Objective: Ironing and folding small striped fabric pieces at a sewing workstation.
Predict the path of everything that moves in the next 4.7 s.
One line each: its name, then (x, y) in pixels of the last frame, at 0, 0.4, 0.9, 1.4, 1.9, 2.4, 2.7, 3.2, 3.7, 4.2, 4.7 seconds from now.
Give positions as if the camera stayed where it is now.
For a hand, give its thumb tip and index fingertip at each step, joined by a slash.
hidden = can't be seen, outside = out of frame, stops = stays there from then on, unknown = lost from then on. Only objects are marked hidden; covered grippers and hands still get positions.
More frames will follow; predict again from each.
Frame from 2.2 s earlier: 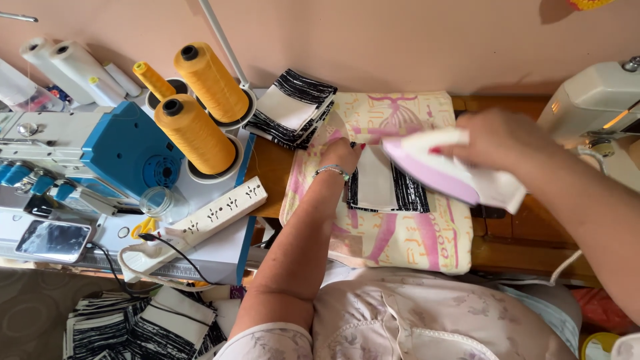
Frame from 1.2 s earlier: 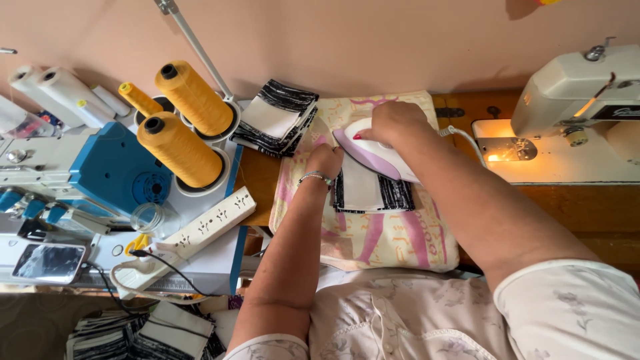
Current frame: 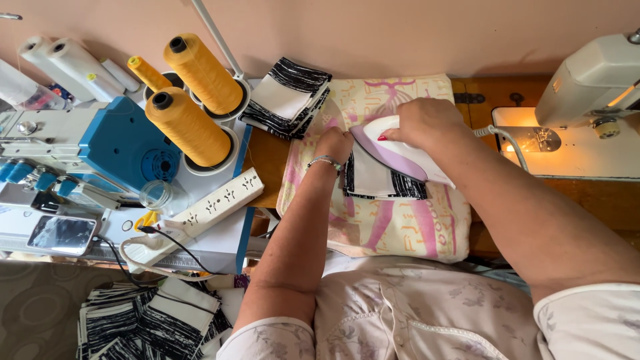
white and lilac iron: (402, 150) (407, 140) (397, 153) (366, 143) (373, 168) (380, 175) (384, 171) (373, 193) (376, 192) (392, 143) (443, 83)
left hand: (348, 133)/(344, 139) (356, 166)/(339, 150) (351, 175)/(332, 166) (348, 180)/(329, 178) (307, 173)/(304, 188) (299, 163)/(299, 176) (295, 164)/(296, 178) (294, 161)/(295, 173) (299, 161)/(296, 173) (308, 164)/(302, 176) (361, 159)/(337, 165)
right hand: (387, 134)/(405, 122) (388, 119)/(408, 107) (376, 146)/(393, 131) (342, 142)/(358, 123) (352, 167)/(371, 151) (363, 171)/(377, 157) (367, 165)/(383, 152) (360, 187)/(375, 173) (368, 187)/(382, 174) (384, 132)/(408, 117) (455, 108)/(467, 99)

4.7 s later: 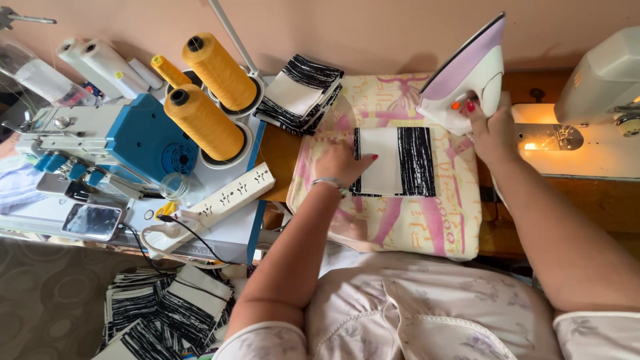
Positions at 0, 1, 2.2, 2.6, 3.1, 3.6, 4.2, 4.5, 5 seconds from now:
black and white striped fabric piece: (394, 161) (316, 28) (296, 94) stops
black and white striped fabric piece: (195, 302) (195, 302) (195, 302) (195, 302) (195, 302) (195, 313) (191, 311) (276, 288) (393, 245)
left hand: (375, 157)/(351, 163) (304, 58)/(279, 36) (351, 262)/(365, 246) (269, 315)/(277, 300) (211, 303)/(203, 303) (180, 305)/(168, 304) (182, 311)/(177, 318) (251, 310)/(260, 288) (371, 228)/(372, 218)
right hand: (474, 107)/(487, 97) (554, 182)/(564, 171) unknown

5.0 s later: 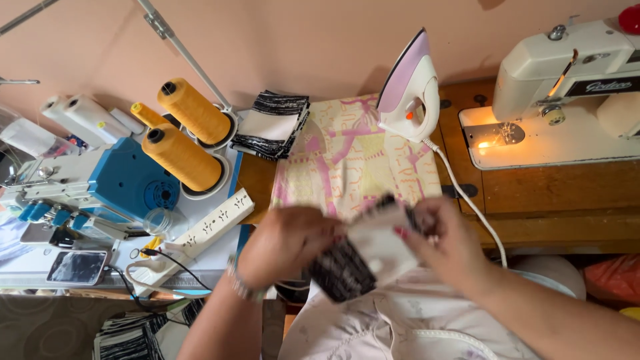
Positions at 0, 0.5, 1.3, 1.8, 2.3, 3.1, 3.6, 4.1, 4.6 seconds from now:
white and lilac iron: (410, 90) (410, 90) (410, 90) (410, 90) (410, 90) (410, 90) (396, 116) (383, 179) (339, 207)
black and white striped fabric piece: (366, 250) (371, 191) (370, 192) (372, 200) (297, 106) (345, 162) (332, 161) stops
left hand: (336, 232)/(338, 225) (389, 206)/(391, 196) (392, 200)/(390, 195) (335, 210)/(339, 203) (207, 98)/(213, 92) (307, 216)/(297, 198) (288, 188)/(285, 168) (298, 195)/(289, 173) (299, 195)/(291, 175)
right hand: (402, 232)/(414, 213) (412, 195)/(407, 187) (409, 203)/(403, 190) (424, 197)/(420, 182) (358, 21)/(347, 19) (432, 130)/(444, 115) (408, 106)/(430, 95) (387, 179)/(409, 164) (333, 210)/(352, 189)

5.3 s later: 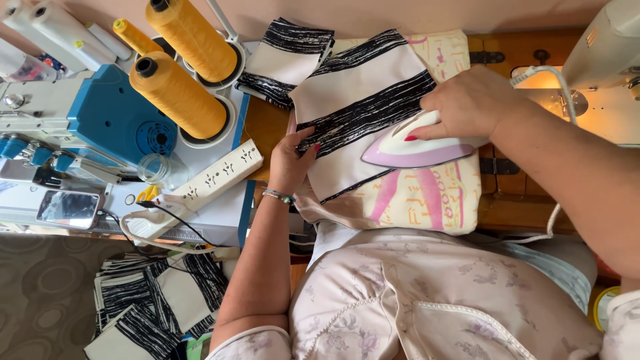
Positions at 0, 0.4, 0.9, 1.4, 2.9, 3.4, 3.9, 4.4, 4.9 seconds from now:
white and lilac iron: (422, 142) (417, 149) (423, 150) (425, 150) (588, 223) (536, 198) (421, 99) (411, 75) (404, 115)
black and white striped fabric piece: (365, 112) (365, 112) (365, 112) (365, 112) hidden (397, 74) (384, 73) (387, 77) (393, 76)
right hand: (417, 139)/(442, 118) (403, 145)/(427, 125) (401, 144)/(427, 125) (401, 143)/(429, 126) (613, 218)/(621, 217) (551, 194)/(582, 184) (427, 72)/(449, 84) (406, 37)/(429, 55) (387, 89)/(414, 94)

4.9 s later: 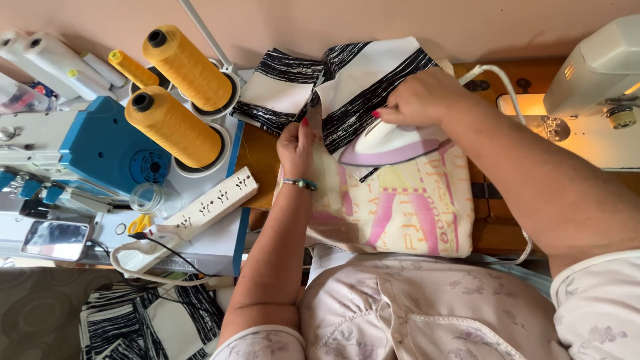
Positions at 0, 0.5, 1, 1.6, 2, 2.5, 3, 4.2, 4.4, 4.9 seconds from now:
white and lilac iron: (397, 141) (401, 145) (392, 161) (390, 163) (386, 168) (405, 148) (434, 119) (386, 152) (379, 170) (400, 132)
right hand: (379, 115)/(405, 119) (383, 122)/(401, 121) (375, 135)/(392, 133) (372, 133)/(392, 137) (368, 140)/(390, 142) (383, 113)/(412, 125) (422, 78)/(447, 100) (366, 120)/(391, 130) (359, 146)/(381, 146) (381, 100)/(408, 106)

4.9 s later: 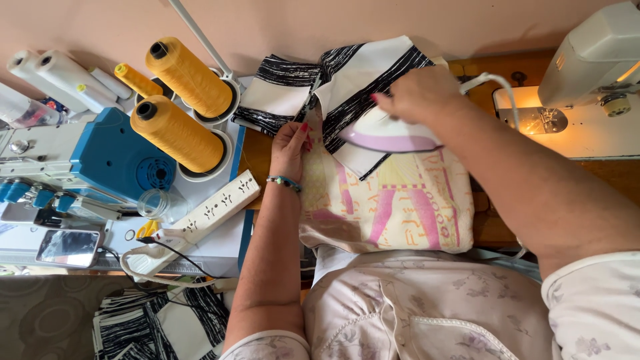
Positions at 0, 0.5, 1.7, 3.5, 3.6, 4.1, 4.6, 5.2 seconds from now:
white and lilac iron: (396, 130) (420, 111) (421, 110) (575, 154) (555, 163) (424, 153) (410, 117) (389, 122)
black and white striped fabric piece: (378, 96) (378, 96) (378, 96) (373, 131) (366, 139) (357, 146) (351, 147) (352, 148)
left hand: (304, 125)/(307, 132) (306, 126)/(307, 134) (306, 125)/(308, 133) (324, 203)/(336, 199) (314, 222)/(324, 216) (312, 166)/(310, 143) (290, 157)/(277, 121) (302, 155)/(293, 125)
right hand: (376, 99)/(403, 104) (406, 74)/(433, 87) (408, 72)/(434, 88) (632, 102)/(633, 99) (593, 115)/(594, 141) (410, 120)/(437, 129) (394, 87)/(417, 91) (371, 87)/(395, 98)

